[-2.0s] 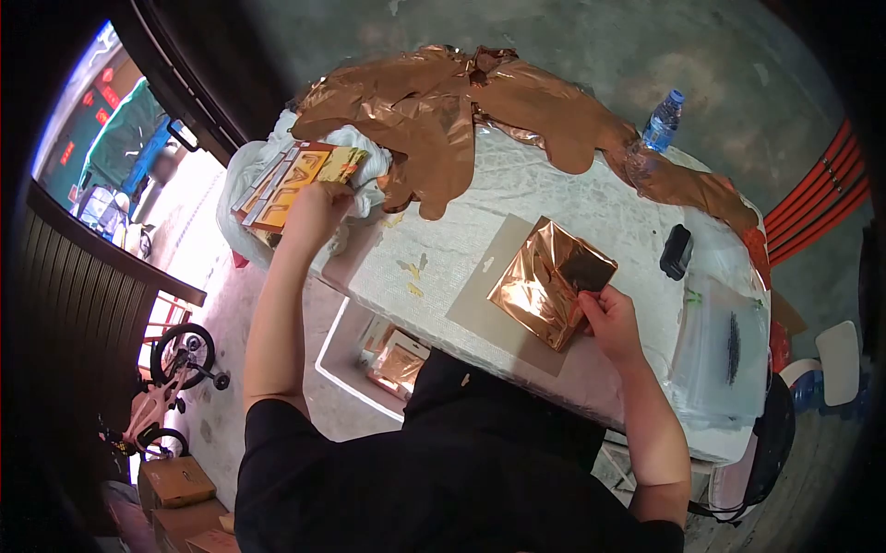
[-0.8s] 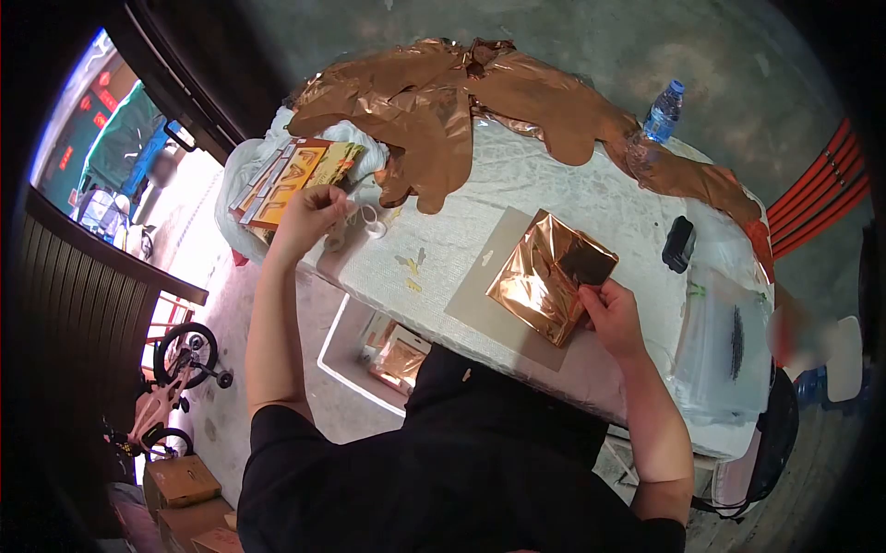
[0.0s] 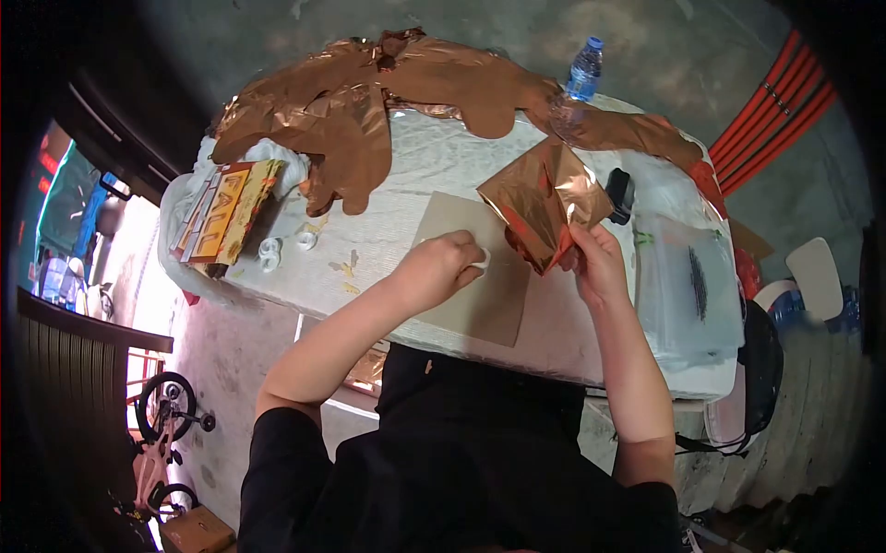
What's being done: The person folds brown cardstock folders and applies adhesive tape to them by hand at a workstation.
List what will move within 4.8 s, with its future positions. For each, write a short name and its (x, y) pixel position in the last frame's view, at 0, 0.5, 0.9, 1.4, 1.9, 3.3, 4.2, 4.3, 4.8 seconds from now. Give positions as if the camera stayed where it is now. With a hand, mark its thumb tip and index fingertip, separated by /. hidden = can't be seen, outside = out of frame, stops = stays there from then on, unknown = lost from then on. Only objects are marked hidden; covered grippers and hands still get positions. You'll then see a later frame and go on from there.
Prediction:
folded copper foil balloon: (545, 202) (477, 246) (492, 274) stops
left hand: (476, 275)/(479, 261) (420, 308)/(419, 268) (426, 312)/(422, 273) (481, 298)/(496, 250) (485, 300)/(496, 247) (489, 329)/(501, 309) (521, 337)/(518, 322) (513, 340)/(518, 325) (488, 350)/(511, 337)
right hand: (576, 220)/(569, 233) (516, 242)/(514, 256) (525, 268)/(524, 281) (521, 270)/(523, 286) (499, 293)/(512, 235) (505, 298)/(520, 238) (514, 286)/(519, 238) (510, 288)/(519, 239) (505, 296)/(519, 239)

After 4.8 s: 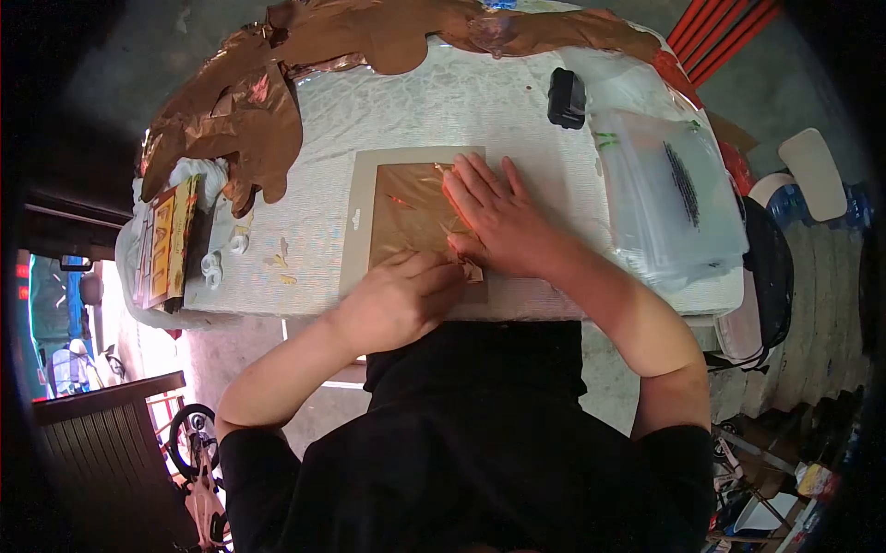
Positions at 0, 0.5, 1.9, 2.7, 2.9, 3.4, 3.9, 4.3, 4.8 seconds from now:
left hand: (440, 310)/(461, 289) (408, 283)/(414, 266) (433, 281)/(440, 258) (409, 294)/(418, 280) (421, 281)/(425, 255) (427, 282)/(430, 257) (432, 282)/(434, 266) (436, 276)/(439, 261) (430, 280)/(434, 259)
right hand: (452, 240)/(451, 172) (474, 286)/(449, 176) stops

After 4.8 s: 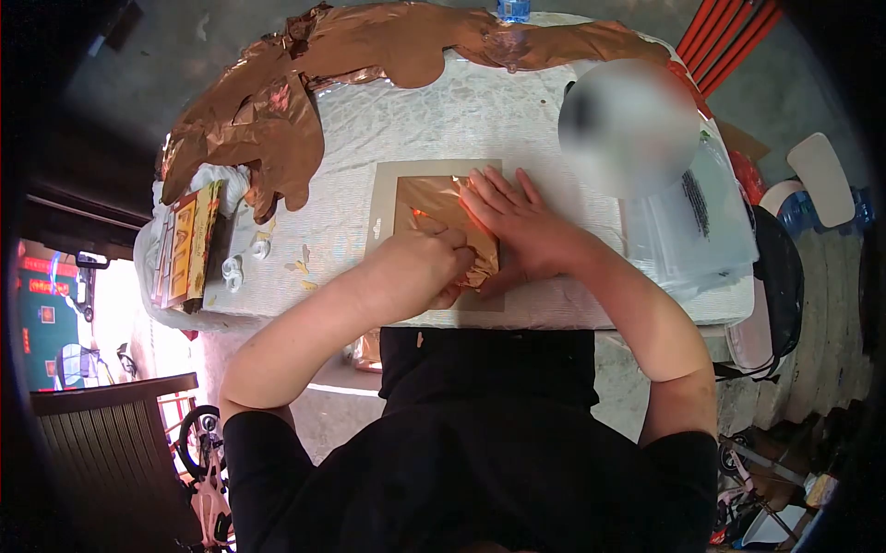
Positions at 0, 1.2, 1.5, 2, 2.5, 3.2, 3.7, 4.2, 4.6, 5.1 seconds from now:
folded copper foil balloon: (447, 224) (447, 225) (447, 227) (446, 231) (445, 230) (443, 231) (481, 227) (521, 223) (525, 219) (520, 198)
left hand: (448, 289)/(452, 268) (454, 286)/(464, 271) (453, 292)/(463, 281) (416, 304)/(436, 285) (427, 276)/(398, 267) (421, 279)/(411, 199) (454, 273)/(445, 195) (505, 267)/(494, 189) (513, 275)/(530, 206) (545, 278)/(571, 196)
right hand: (486, 295)/(467, 188) (486, 293)/(467, 188) (486, 292)/(467, 187) (488, 296)/(467, 188) (488, 297)/(467, 188) (488, 295)/(489, 181) (554, 209)/(555, 161) (532, 221)/(529, 177) (532, 222)/(529, 176) (543, 227)/(536, 187)

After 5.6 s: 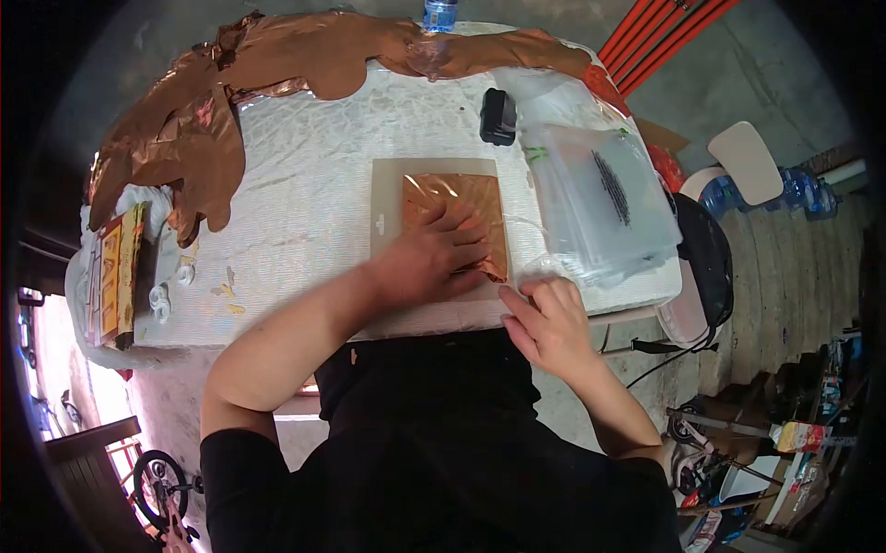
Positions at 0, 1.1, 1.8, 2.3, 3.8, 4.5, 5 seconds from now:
left hand: (472, 283)/(487, 247) (474, 278)/(484, 251) (469, 281)/(481, 259) (466, 278)/(479, 261) (460, 272)/(468, 256) (441, 290)/(473, 276) (439, 295)/(471, 281)
right hand: (511, 324)/(509, 295) (487, 332)/(495, 281) (488, 337)/(495, 283) (499, 334)/(504, 285) (501, 311)/(501, 280) (502, 307)/(504, 279) (519, 300)/(518, 285)

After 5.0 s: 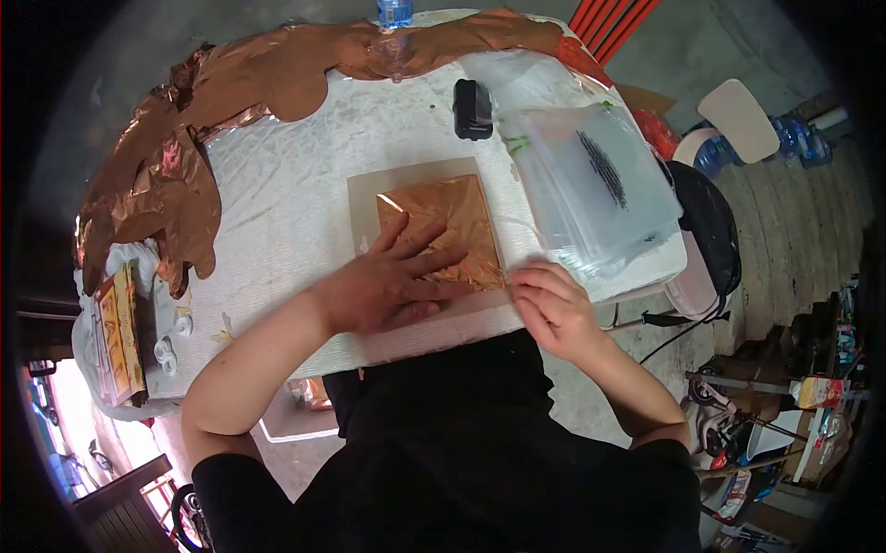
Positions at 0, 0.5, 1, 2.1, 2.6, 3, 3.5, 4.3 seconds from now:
folded copper foil balloon: (440, 232) (427, 227) (429, 241) (417, 215) (430, 260) (428, 240) stops
clear plastic bag with printed warning: (594, 177) (594, 177) (594, 177) (604, 179) (587, 150) (336, 242) (286, 273) (271, 276)
left hand: (434, 311)/(465, 291) (437, 311)/(467, 290) (420, 355)/(447, 302) (559, 211)/(577, 198) (532, 195)/(541, 187) (262, 256)/(266, 249) (324, 290)/(327, 245) (351, 217)/(350, 211)
right hand: (518, 305)/(514, 290) (455, 227)/(444, 187) (438, 246)/(439, 181) (428, 245)/(426, 183) (435, 247)/(428, 196) (431, 254)/(432, 193) stops

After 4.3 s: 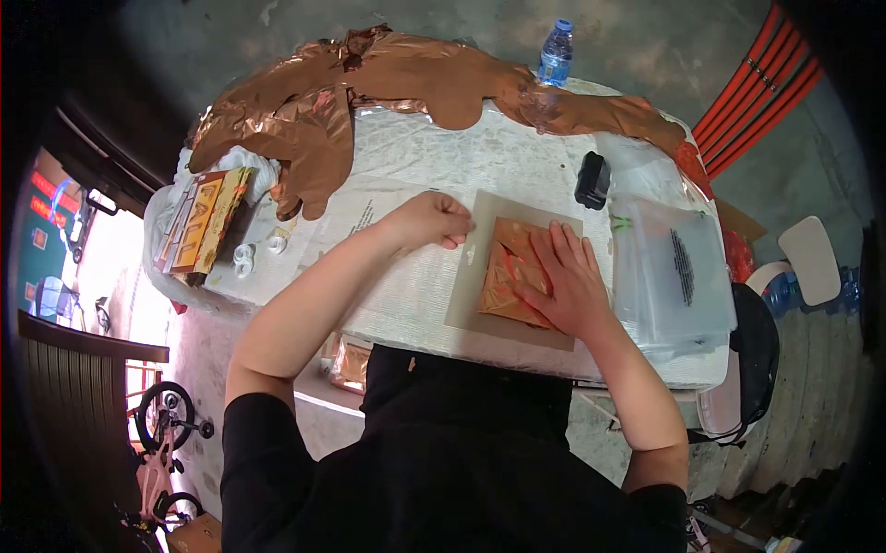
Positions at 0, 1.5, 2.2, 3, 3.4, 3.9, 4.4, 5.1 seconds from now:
folded copper foil balloon: (521, 272) (490, 268) (488, 269) (483, 270) (481, 270) (494, 272) stops
brown cardstock backing: (515, 271) (515, 271) (515, 271) (487, 269) stops
clear plastic bag with printed warning: (381, 242) (363, 235) (371, 250) (390, 248) (401, 251) (409, 248) (412, 248) (417, 249)
left hand: (470, 227)/(469, 223) (422, 237)/(417, 229) (435, 242)/(429, 245) (457, 250)/(450, 247) (452, 292)/(464, 234) (452, 296)/(464, 232) (456, 295)/(465, 228) (468, 305)/(480, 234)
right hand: (522, 287)/(539, 230) (491, 286)/(505, 227) (490, 286)/(506, 227) (482, 287)/(500, 229) (482, 286)/(500, 229) (515, 332)/(532, 242) (522, 335)/(537, 247) (525, 335)/(537, 246)

